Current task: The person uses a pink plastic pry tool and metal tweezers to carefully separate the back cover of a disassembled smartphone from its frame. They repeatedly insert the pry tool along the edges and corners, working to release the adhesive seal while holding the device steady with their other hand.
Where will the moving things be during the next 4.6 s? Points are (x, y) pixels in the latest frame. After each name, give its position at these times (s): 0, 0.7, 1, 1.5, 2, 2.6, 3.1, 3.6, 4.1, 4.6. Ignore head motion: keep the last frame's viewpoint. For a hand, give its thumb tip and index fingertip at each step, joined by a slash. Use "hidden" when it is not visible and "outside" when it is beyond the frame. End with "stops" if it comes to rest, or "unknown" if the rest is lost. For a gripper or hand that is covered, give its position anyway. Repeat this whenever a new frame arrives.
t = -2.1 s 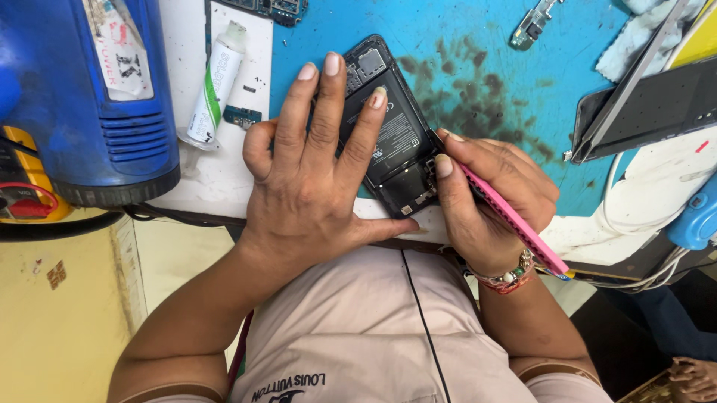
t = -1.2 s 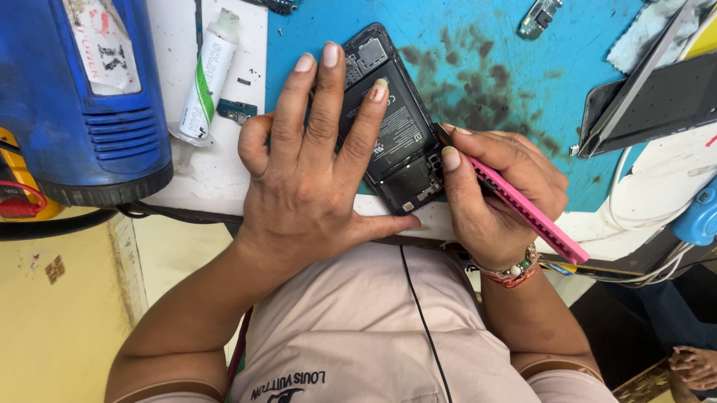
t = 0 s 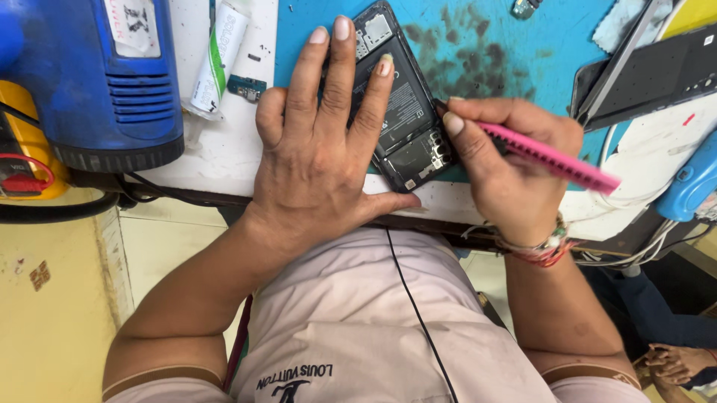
pink blade pry tool: (530, 149) (543, 117) (529, 147) (525, 160) (511, 171) (486, 178) (546, 163) (535, 164) (511, 171) (488, 189)
left hand: (415, 200)/(382, 65) (414, 205)/(377, 67) (413, 200)/(379, 65) (415, 200)/(382, 64) (419, 194)/(380, 65) (420, 182)/(378, 61) (422, 190)/(376, 62) (427, 193)/(378, 61) (428, 191)/(378, 60) (419, 193)/(380, 58)
right hand: (453, 118)/(456, 111) (461, 104)/(461, 90) (458, 114)/(462, 107) (458, 116)/(462, 113) (444, 124)/(450, 117) (448, 130)/(437, 125) (473, 120)/(484, 108) (462, 130)/(470, 116) (446, 133)/(459, 116) (432, 134)/(435, 128)

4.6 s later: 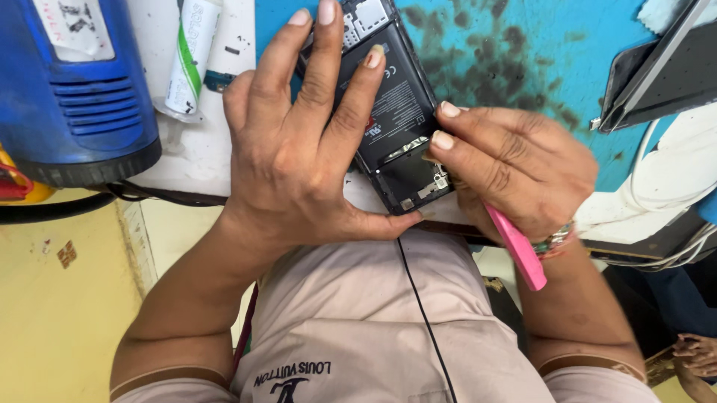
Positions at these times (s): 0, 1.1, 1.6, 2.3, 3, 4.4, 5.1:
pink blade pry tool: (493, 207) (579, 15) stops
metal tweezers: (660, 56) outside (628, 151) (527, 183) (513, 199) (527, 185) (529, 188)
left hand: (417, 201)/(371, 50) (418, 223)/(370, 66) (427, 206)/(373, 61) (429, 200)/(374, 57) (429, 205)/(374, 59) (429, 221)/(366, 65) (430, 212)/(368, 59)
right hand: (432, 138)/(433, 135) (691, 80)/(692, 72) (552, 118)/(562, 99) (479, 149)/(487, 129) (466, 153)/(469, 143) (500, 155)/(508, 131) (480, 146)/(486, 134)

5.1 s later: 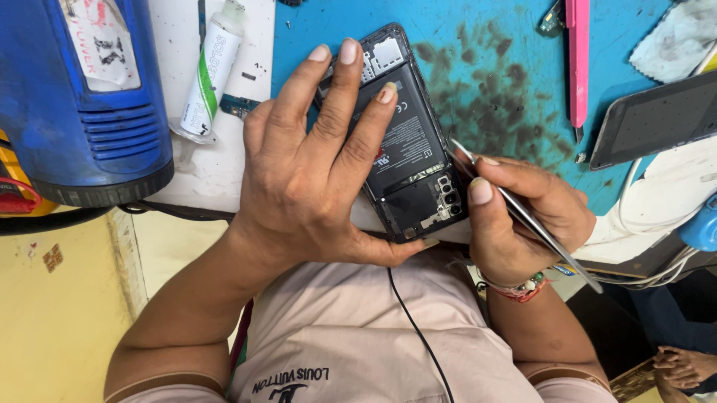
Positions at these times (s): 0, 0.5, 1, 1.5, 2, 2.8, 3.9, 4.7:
opened black smartphone: (397, 133) (385, 126) (394, 113) (388, 111) (398, 112) stops
pink blade pry tool: (578, 54) (578, 54) (657, 92) (565, 206) (525, 216) (514, 231) (502, 236) (561, 196)
metal tweezers: (527, 217) (666, 129) (661, 98) stops
left hand: (432, 234)/(381, 90) (419, 222)/(383, 92) (387, 238)/(408, 109) (416, 227)/(368, 109) (423, 219)/(376, 112) (425, 207)/(376, 125) (421, 220)/(378, 133) (419, 213)/(373, 128)
right hand: (482, 174)/(487, 162) (679, 104)/(676, 113) (616, 145)/(640, 134) (474, 163)/(498, 155) (459, 154)/(479, 138) (462, 156)/(478, 154) (459, 155)/(472, 158) (470, 138)/(484, 136)

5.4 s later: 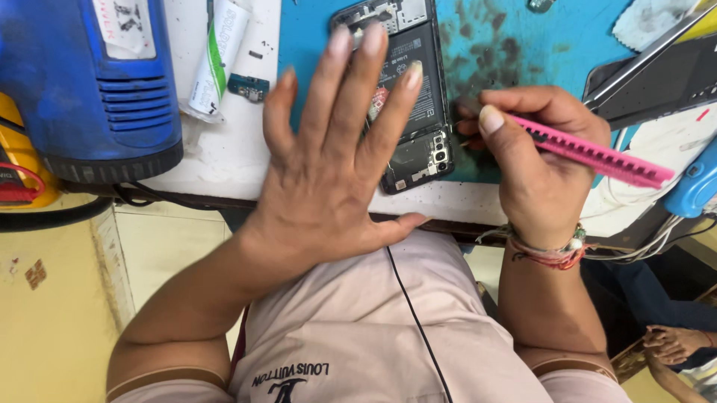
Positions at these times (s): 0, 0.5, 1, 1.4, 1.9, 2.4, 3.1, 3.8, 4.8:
pink blade pry tool: (571, 148) (553, 154) (551, 152) (551, 156) (518, 181) (474, 198) (532, 171) (502, 191) (516, 183)
left hand: (420, 217)/(408, 76) (435, 196)/(360, 52) (443, 189)/(358, 54) (431, 191)/(360, 52) (434, 191)/(358, 56) (438, 195)/(355, 57) (428, 203)/(355, 58) (429, 195)/(352, 56) (425, 203)/(354, 55)
right hand: (488, 111)/(488, 101) (483, 118)/(490, 103) (480, 114)/(488, 104) (471, 116)/(479, 107) (453, 117)/(466, 118) (449, 125)/(449, 125) (464, 119)/(470, 111) (453, 124)/(460, 123) (455, 121)/(464, 116)

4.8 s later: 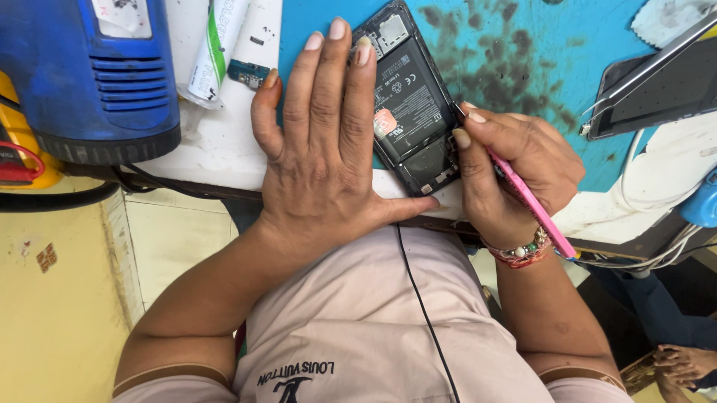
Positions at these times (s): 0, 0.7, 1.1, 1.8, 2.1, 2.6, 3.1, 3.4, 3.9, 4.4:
opened black smartphone: (404, 98) (405, 98) (403, 99) (406, 98) (404, 97) (406, 97) (408, 95) (408, 95) (406, 104) (381, 118)
pink blade pry tool: (520, 187) (532, 179) (503, 195) (534, 177) (530, 177) (567, 143) (599, 71) (578, 135) (573, 146) (493, 204)
left hand: (428, 204)/(358, 53) (424, 202)/(360, 53) (424, 197)/(359, 56) (424, 204)/(361, 52) (424, 202)/(358, 51) (422, 206)/(358, 48) (420, 204)/(351, 45) (421, 205)/(352, 43) (426, 213)/(355, 39) (413, 188)/(362, 60)
right hand: (460, 122)/(469, 117) (465, 117)/(476, 112) (451, 120)/(460, 123) (471, 122)/(482, 115) (466, 117)/(477, 113) (471, 108)/(486, 102) (498, 77)/(498, 70) (486, 104)/(497, 100) (499, 107)/(502, 96) (452, 162)/(486, 139)

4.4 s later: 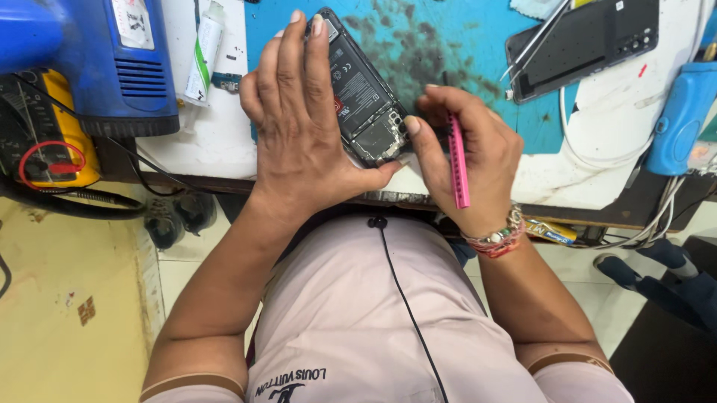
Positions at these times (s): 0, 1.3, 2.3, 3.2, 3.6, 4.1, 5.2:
opened black smartphone: (347, 92) (381, 82) (383, 88) (381, 90) (378, 83) (376, 78) (387, 81)
pink blade pry tool: (456, 149) (446, 154) (512, 127) (520, 87) (463, 149) (443, 137) (478, 135)
left hand: (393, 162)/(316, 35) (389, 100)/(363, 56) (392, 101)/(371, 59) (397, 100)/(375, 60) (390, 99)/(370, 56) (383, 101)/(365, 55) (388, 91)/(374, 51)
right hand: (414, 121)/(433, 92) (416, 120)/(430, 90) (427, 107)/(445, 68) (441, 86)/(443, 80) (419, 89)/(413, 96) (413, 94)/(402, 97) (444, 105)/(442, 82)

